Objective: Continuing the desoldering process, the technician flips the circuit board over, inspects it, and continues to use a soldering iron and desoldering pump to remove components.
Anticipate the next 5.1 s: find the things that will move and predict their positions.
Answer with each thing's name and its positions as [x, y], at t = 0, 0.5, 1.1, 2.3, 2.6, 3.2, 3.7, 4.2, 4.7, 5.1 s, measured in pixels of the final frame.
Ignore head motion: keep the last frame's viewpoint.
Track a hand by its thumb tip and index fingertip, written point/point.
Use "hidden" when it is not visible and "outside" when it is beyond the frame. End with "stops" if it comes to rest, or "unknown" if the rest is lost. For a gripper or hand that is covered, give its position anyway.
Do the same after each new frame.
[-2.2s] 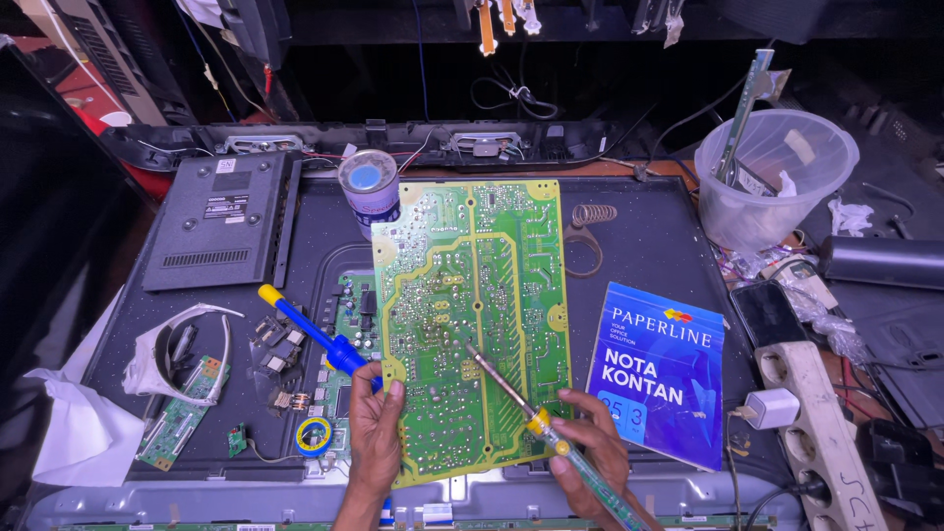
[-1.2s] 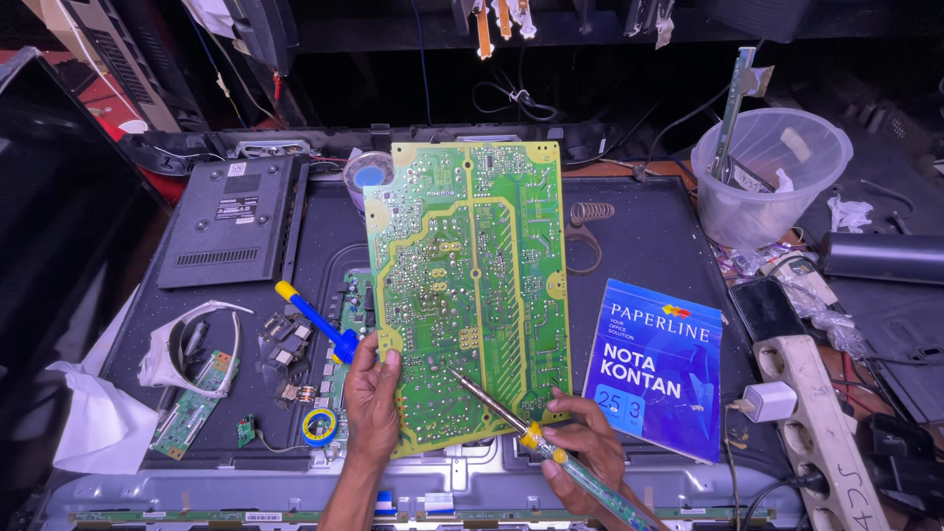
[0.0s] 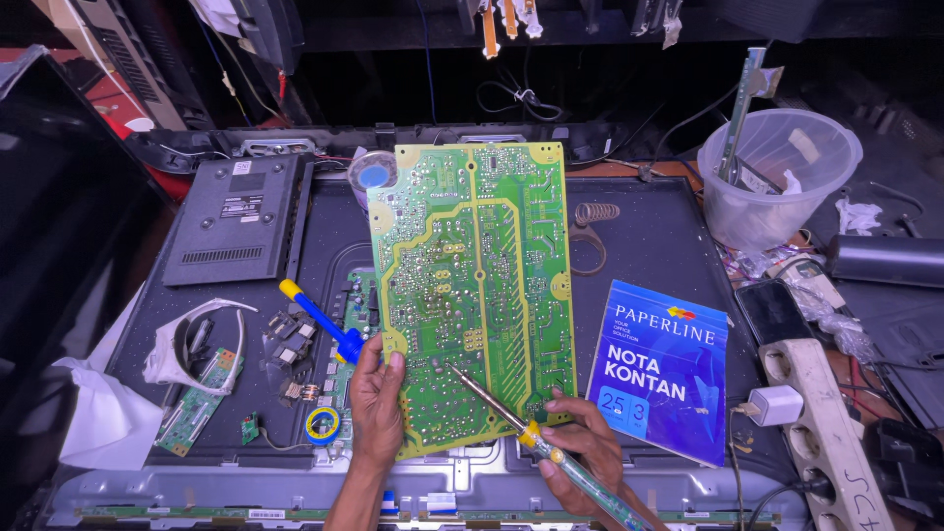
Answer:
large green circuit board: [474, 299] [440, 330] [449, 329] [456, 311] stops
left hand: [398, 357]/[395, 334] [363, 393]/[372, 364] [367, 389]/[383, 360] [374, 367]/[387, 383] [373, 368]/[391, 357] [373, 368]/[388, 343] [374, 368]/[389, 345] [375, 367]/[390, 349] [377, 366]/[393, 350] [374, 366]/[386, 341]

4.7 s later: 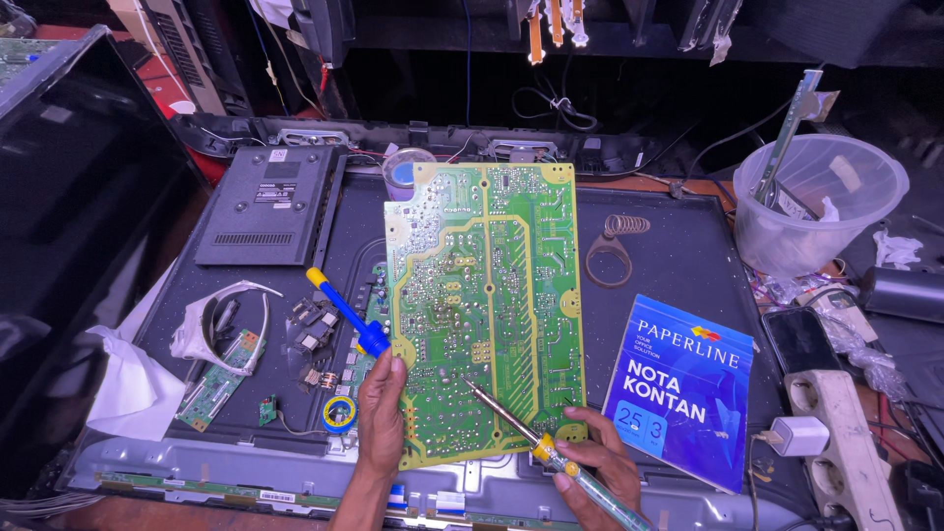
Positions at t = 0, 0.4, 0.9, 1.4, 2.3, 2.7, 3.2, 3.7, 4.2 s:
soldering iron with yellow collar: [549, 451] [560, 451] [552, 451] [554, 450] [561, 452] [558, 453] [566, 451] [585, 439] [602, 433]
right hand: [560, 474]/[560, 445] [568, 472]/[568, 446] [565, 472]/[563, 445] [565, 472]/[563, 444] [570, 472]/[570, 446] [569, 473]/[567, 446] [574, 471]/[575, 448] [592, 461]/[593, 434] [605, 459]/[612, 429]

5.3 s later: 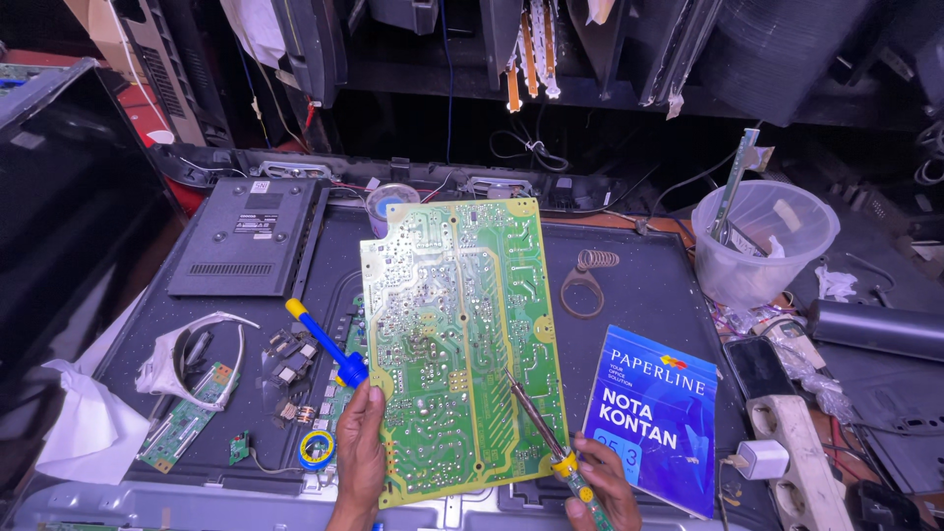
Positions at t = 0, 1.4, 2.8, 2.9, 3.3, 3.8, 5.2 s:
large green circuit board: [459, 350] [500, 361] stops
soldering iron with yellow collar: [569, 471] [536, 475] stops
left hand: [378, 391]/[380, 368] [413, 404]/[421, 419] [411, 401]/[420, 417] [412, 402]/[425, 400] [412, 404]/[418, 424] stops
right hand: [571, 498]/[581, 466] [539, 501]/[546, 473] stops

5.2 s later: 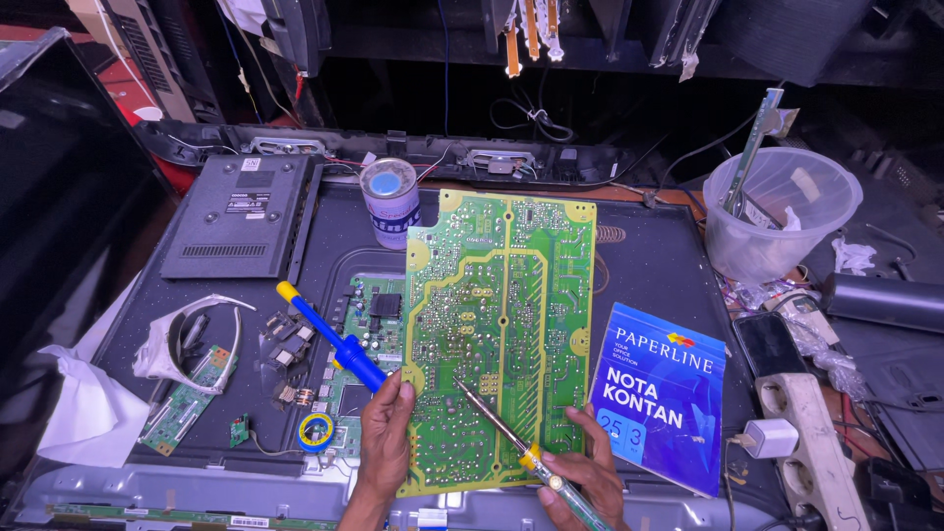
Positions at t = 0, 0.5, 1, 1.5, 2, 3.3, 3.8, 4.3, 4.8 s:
soldering iron with yellow collar: [535, 462] [543, 464] [538, 466] [554, 457] [549, 452] stops
left hand: [409, 389]/[419, 405] [411, 388]/[421, 396] [410, 387]/[418, 406] [405, 381]/[418, 381] [414, 380]/[428, 367] [416, 382]/[431, 387] [417, 383]/[432, 380] [416, 383]/[433, 373] [416, 386]/[429, 372]
right hand: [544, 488]/[546, 461] [550, 489]/[551, 463] [547, 489]/[547, 464] [561, 481]/[564, 454] [554, 478]/[558, 451] stops

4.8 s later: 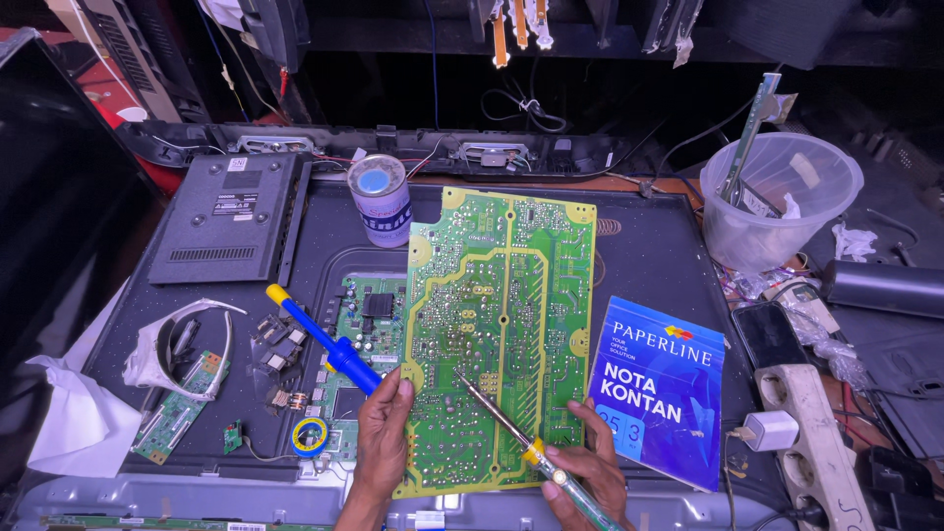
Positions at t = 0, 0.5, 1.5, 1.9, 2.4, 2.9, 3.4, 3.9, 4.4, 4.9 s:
large green circuit board: [497, 342] [490, 341] [504, 337] [503, 338] [505, 337] [502, 337] [501, 337] [505, 336] [547, 338] [653, 382]
soldering iron with yellow collar: [540, 457] [556, 453] [546, 459] [545, 458] [544, 459] [547, 460] [570, 460] [612, 461] [721, 460] outside
left hand: [409, 388]/[422, 372] [400, 383]/[415, 380] [416, 380]/[427, 399] [416, 379]/[427, 396] [416, 379]/[431, 391] [416, 380]/[429, 393] [412, 377]/[421, 396] [405, 376]/[418, 396] [447, 373]/[459, 364] [545, 401]/[547, 424]
right hand: [547, 482]/[549, 456] [563, 478]/[567, 449] [551, 487]/[557, 458] [550, 485]/[556, 455] [550, 482]/[554, 454] [554, 484]/[558, 458] [575, 483]/[582, 456] [613, 489]/[630, 459] [718, 495]/[743, 471] outside

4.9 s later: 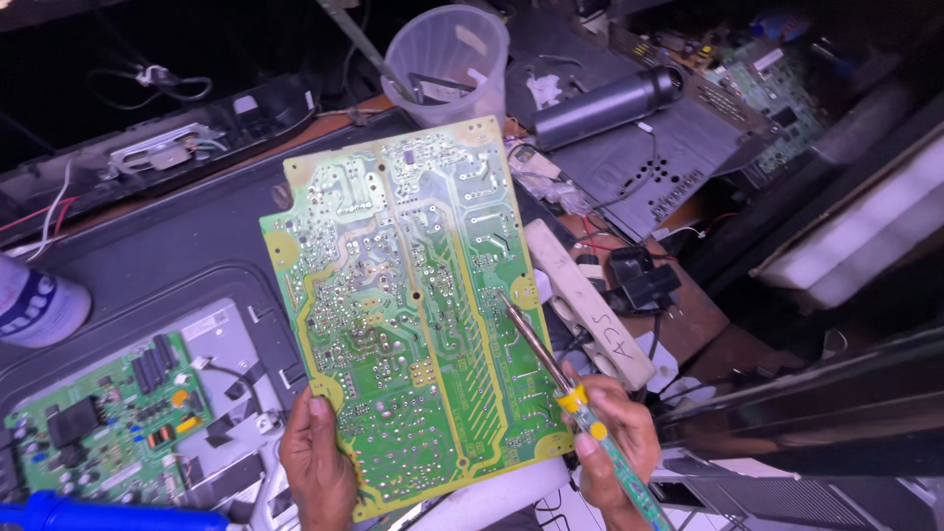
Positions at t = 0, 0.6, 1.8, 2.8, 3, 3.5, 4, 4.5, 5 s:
large green circuit board: [416, 317] [446, 311] [446, 312] [446, 326] [449, 331] [441, 328] [441, 337] [428, 344] [428, 346]
soldering iron with yellow collar: [577, 406] [614, 477] [608, 471] [599, 449] [592, 444] [577, 425] [564, 430] [547, 433] [542, 434]
left hand: [318, 404]/[334, 422] [371, 401]/[386, 431] [366, 404]/[376, 436] [363, 417]/[365, 398] [366, 418]/[365, 402] [359, 422]/[354, 398] [352, 428]/[340, 408] [345, 438]/[343, 416] [345, 439]/[338, 418]
right hand: [582, 437]/[593, 401] [621, 499]/[621, 469] [617, 495]/[616, 465] [605, 480]/[611, 443] [597, 474]/[603, 437] [576, 457]/[590, 421] [568, 457]/[574, 424] [552, 460]/[556, 425] [552, 458]/[553, 425]

